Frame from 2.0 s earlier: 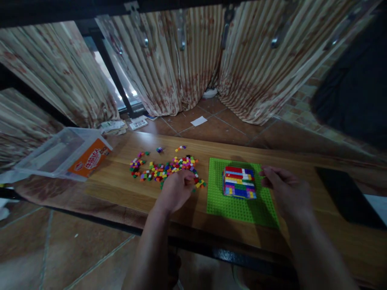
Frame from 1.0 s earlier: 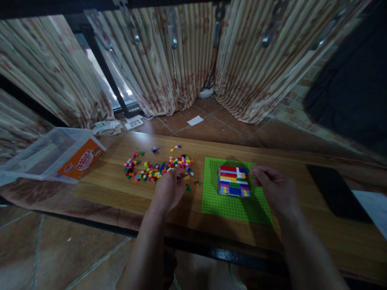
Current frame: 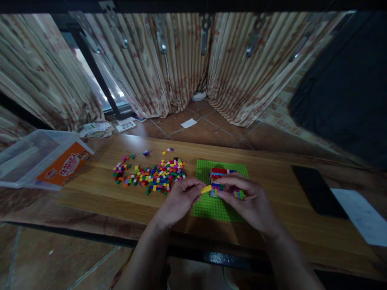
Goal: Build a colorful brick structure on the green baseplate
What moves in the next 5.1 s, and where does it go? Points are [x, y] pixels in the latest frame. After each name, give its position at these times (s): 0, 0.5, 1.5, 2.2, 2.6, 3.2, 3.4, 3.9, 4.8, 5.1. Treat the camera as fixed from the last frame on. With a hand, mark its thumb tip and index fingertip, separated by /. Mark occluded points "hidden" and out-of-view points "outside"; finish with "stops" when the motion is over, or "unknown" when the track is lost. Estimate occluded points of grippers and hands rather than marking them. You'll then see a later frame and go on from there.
long yellow brick: [206, 189] [224, 182] [232, 180] stops
left hand: [205, 187]/[207, 192] [209, 185]/[210, 190] [208, 187]/[210, 190] [208, 187]/[210, 191] [209, 189]/[211, 192] [208, 188]/[210, 192] [206, 186]/[207, 189] [180, 173]/[182, 175] [180, 194]/[184, 194] [189, 185]/[191, 185]
right hand: [220, 192]/[217, 183] [227, 185]/[224, 183] [235, 181]/[235, 182] [239, 173]/[239, 175] [229, 176]/[230, 174] [231, 174]/[232, 175] [240, 171]/[235, 178] [235, 175]/[233, 179] [246, 169]/[245, 171] [243, 170]/[241, 171]

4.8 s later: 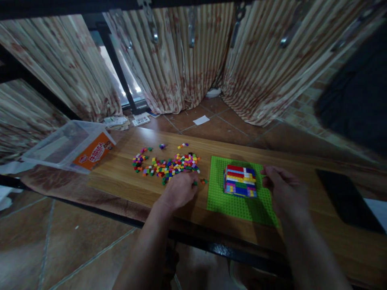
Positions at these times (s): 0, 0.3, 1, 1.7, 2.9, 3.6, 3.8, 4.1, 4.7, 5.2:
left hand: [194, 186]/[198, 187] [205, 179]/[206, 179] [236, 184]/[229, 182] [235, 181]/[234, 183] [231, 177]/[229, 180] [229, 177]/[224, 178] [229, 178]/[222, 177] [229, 178]/[229, 175] [233, 180]/[232, 174] [236, 179]/[235, 178]
right hand: [266, 167]/[264, 170] [263, 168]/[261, 169] [232, 187]/[228, 183] [235, 184]/[232, 179] [243, 177]/[241, 176] [242, 175]/[245, 175] [246, 175]/[249, 175] [258, 171]/[258, 170] [231, 185]/[226, 177] [236, 180]/[230, 178]

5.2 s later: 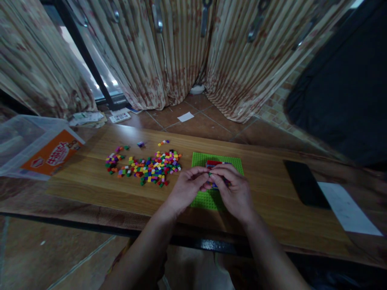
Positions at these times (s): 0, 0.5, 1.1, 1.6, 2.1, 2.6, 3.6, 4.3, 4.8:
small green brick: [210, 174] [218, 172] hidden hidden [219, 173] stops
small green brick: hidden hidden hidden hidden [187, 178] hidden hidden [215, 173] [218, 172]
left hand: [212, 175]/[213, 173] [204, 175]/[206, 174] [206, 177]/[208, 177] [196, 175]/[199, 174] [175, 170]/[179, 167] [184, 178]/[189, 181] [208, 172]/[211, 170] [214, 171]/[215, 171] [205, 172]/[209, 172]
right hand: [213, 175]/[208, 175] [223, 171]/[219, 172] [221, 170]/[219, 172] [220, 171]/[218, 174] [227, 168]/[225, 168] [229, 167]/[226, 168] [220, 172]/[216, 170] [218, 175]/[210, 170] [221, 172]/[216, 170]

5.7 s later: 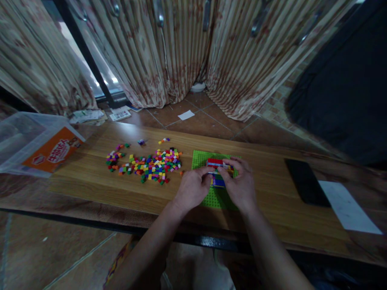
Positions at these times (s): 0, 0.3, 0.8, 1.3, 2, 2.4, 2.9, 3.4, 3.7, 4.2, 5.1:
left hand: [211, 177]/[218, 171] [212, 177]/[219, 171] [208, 176]/[213, 172] [170, 168]/[174, 162] [171, 169]/[175, 168] [174, 171]/[176, 167] [178, 168]/[181, 171] [179, 170]/[177, 175] [173, 167]/[174, 166] [176, 167]/[174, 168] [213, 168]/[212, 164]
right hand: [222, 167]/[223, 162] [221, 166]/[221, 161] [220, 166]/[221, 162] [231, 165]/[229, 161] [231, 165]/[228, 162] [230, 165]/[227, 163] [231, 164]/[227, 162] [232, 164]/[227, 162] [232, 163]/[227, 162] [232, 163]/[226, 162] [216, 168]/[212, 164]

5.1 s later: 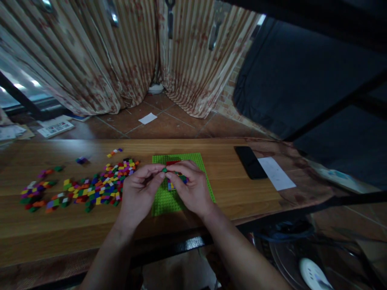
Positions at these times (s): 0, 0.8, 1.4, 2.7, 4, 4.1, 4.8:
small green brick: [165, 170] [166, 171] [167, 173] hidden hidden hidden [176, 174]
left hand: [166, 174]/[166, 170] [168, 173]/[168, 171] [167, 171]/[169, 170] [164, 184]/[169, 173] [170, 183]/[175, 174] [169, 184]/[175, 175] [130, 184]/[138, 182]
right hand: [168, 175]/[164, 172] [169, 175]/[166, 175] [169, 175]/[163, 175] [177, 167]/[177, 166] [175, 171]/[175, 163] [174, 171]/[175, 163] [186, 163]/[189, 160]

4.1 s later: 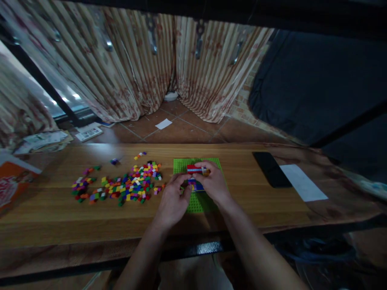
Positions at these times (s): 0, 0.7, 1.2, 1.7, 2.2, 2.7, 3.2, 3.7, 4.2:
small green brick: hidden hidden [147, 199] [161, 191] [176, 183] [190, 175] [191, 175] [192, 176] hidden
left hand: [190, 186]/[194, 178] [154, 184]/[160, 182] [142, 190]/[149, 186] [150, 183]/[155, 181] [185, 179]/[191, 178] [189, 178]/[194, 177] [189, 177]/[192, 174] [189, 177]/[194, 176] [189, 178]/[195, 178]
right hand: [194, 174]/[194, 167] [205, 166]/[207, 164] [204, 168]/[206, 165] [204, 168]/[206, 165] [205, 168]/[206, 165] [206, 168]/[206, 165] stops

